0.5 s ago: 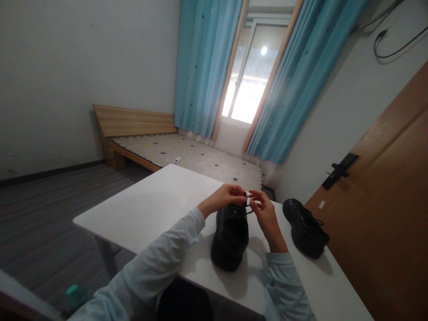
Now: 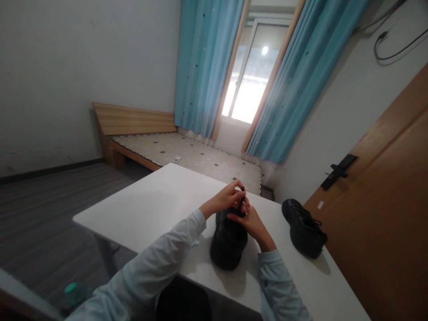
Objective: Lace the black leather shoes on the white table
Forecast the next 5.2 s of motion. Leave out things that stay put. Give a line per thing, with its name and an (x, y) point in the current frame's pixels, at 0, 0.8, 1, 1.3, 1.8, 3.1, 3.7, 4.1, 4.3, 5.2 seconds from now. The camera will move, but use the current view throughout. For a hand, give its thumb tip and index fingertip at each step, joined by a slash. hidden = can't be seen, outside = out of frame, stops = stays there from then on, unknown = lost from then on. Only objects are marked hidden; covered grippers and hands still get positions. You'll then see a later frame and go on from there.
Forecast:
black shoelace: (241, 202) (241, 218) (242, 224) (243, 233) (260, 206) (239, 196) (239, 196) (238, 199) (238, 202) (242, 205)
left hand: (249, 195)/(244, 192) (239, 214)/(239, 216) (246, 232)/(251, 238) (266, 270)/(265, 284) (254, 206)/(260, 206) (229, 179)/(225, 179) (229, 176)/(225, 176) (236, 186)/(230, 185) (240, 199)/(236, 193) (242, 208)/(239, 211)
right hand: (227, 215)/(229, 201) (230, 218)/(230, 206) (230, 218)/(230, 207) (227, 219)/(230, 207) (228, 218)/(231, 206) (240, 204)/(237, 205) (242, 202)/(235, 203) (237, 206)/(234, 210) (239, 204)/(237, 206) (244, 202)/(246, 202)

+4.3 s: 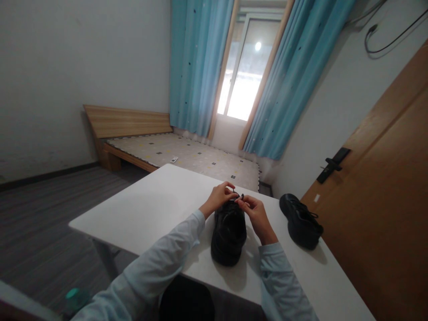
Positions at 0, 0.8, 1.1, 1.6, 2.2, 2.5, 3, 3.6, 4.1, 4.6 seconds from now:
black shoelace: (236, 199) (240, 201) (240, 202) (241, 200) (242, 199) (240, 202) (239, 200) (239, 206) (238, 209) (238, 211)
left hand: (238, 196)/(234, 190) (240, 204)/(237, 208) (240, 208)/(239, 207) (241, 207)/(237, 204) (240, 204)/(237, 200) (238, 199)/(232, 201) (234, 182)/(236, 191) (233, 182)/(227, 189) (231, 186)/(224, 191) (232, 189)/(224, 193)
right hand: (237, 201)/(235, 203) (242, 199)/(244, 198) (241, 199)/(244, 199) (243, 198)/(245, 198) (247, 196)/(247, 198) (249, 196)/(248, 198) (258, 195)/(255, 198) (259, 194)/(257, 200) (256, 198)/(256, 203) (252, 200)/(253, 205)

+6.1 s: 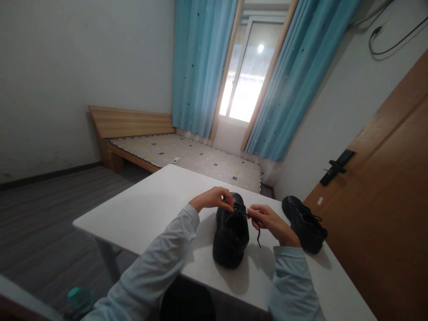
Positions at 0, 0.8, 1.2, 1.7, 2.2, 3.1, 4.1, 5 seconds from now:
black shoelace: (241, 212) (237, 208) (238, 206) (242, 204) (241, 205) (236, 203) (236, 205) (235, 208)
left hand: (233, 213)/(232, 209) (226, 208)/(231, 205) (230, 202)/(230, 205) (235, 203)/(234, 203) (237, 204)/(236, 203) (236, 206)/(234, 206) (234, 207)/(234, 207) (230, 204)/(229, 205)
right hand: (246, 211)/(248, 220) (242, 210)/(235, 207) (243, 207)/(234, 206) (244, 206)/(235, 204) (243, 205)/(238, 202) (237, 207)/(233, 202) (237, 207)/(237, 210) (242, 208)/(244, 212)

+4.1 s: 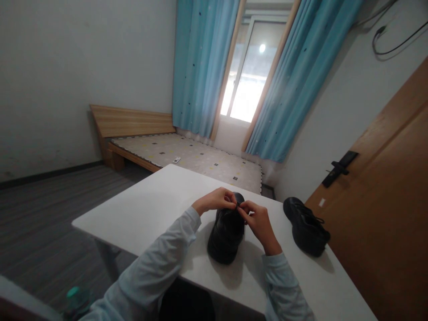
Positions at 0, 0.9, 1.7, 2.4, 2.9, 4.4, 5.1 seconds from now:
left hand: (236, 209)/(236, 208) (231, 205)/(230, 206) (225, 205)/(225, 208) (221, 207)/(222, 210) (224, 206)/(224, 208) (232, 198)/(229, 198) (229, 200)/(227, 199)
right hand: (238, 208)/(238, 211) (243, 209)/(245, 213) (248, 216)/(249, 219) (249, 221)/(248, 222) (245, 214)/(247, 218) (232, 218)/(236, 220) (221, 245)/(227, 235)

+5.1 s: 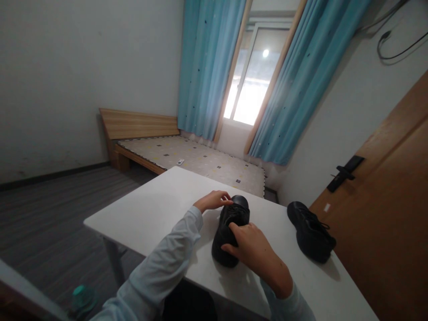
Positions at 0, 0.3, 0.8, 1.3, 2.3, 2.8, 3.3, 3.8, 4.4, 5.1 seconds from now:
black leather shoe: (231, 230) (238, 228) (264, 220) (281, 220) (280, 219) (281, 218) (281, 218) (282, 219) (281, 221) (241, 221)
black shoelace: (233, 213) (239, 210) (261, 203) (277, 204) (279, 205) (279, 205) (279, 205) (279, 205) (278, 205) (245, 206)
left hand: (233, 203)/(231, 202) (231, 203)/(230, 201) (230, 202)/(229, 201) (230, 203)/(228, 202) (224, 209)/(224, 206) (224, 209)/(224, 206) (226, 207)/(226, 205) (225, 206)/(227, 205) (225, 205)/(227, 205) (227, 201)/(228, 201)
right hand: (225, 248)/(231, 238) (245, 240)/(243, 235) (277, 223)/(271, 217) (292, 224)/(290, 218) (278, 221)/(279, 214) (231, 223)/(228, 220) (250, 214)/(248, 215) (282, 218)/(290, 219) (283, 216)/(285, 216) (236, 218)/(237, 224)

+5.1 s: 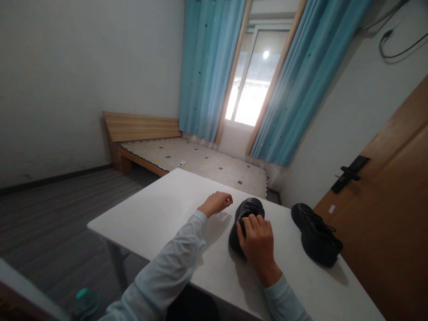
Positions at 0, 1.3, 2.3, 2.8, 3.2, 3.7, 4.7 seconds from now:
black leather shoe: (247, 225) (236, 230) stops
black shoelace: (251, 209) (244, 214) (248, 213) (254, 211) (257, 211) (259, 216) (247, 213)
left hand: (231, 203)/(232, 203) (245, 216)/(248, 208) (245, 220)/(249, 208) (245, 219)/(248, 208) (245, 219)/(248, 208) (245, 212)/(246, 209) (248, 216)/(244, 212)
right hand: (241, 221)/(242, 227) (245, 220)/(242, 220) (251, 213)/(250, 217) (269, 209)/(267, 213) (295, 210)/(292, 211) (284, 210)/(289, 210) (249, 216)/(245, 210)

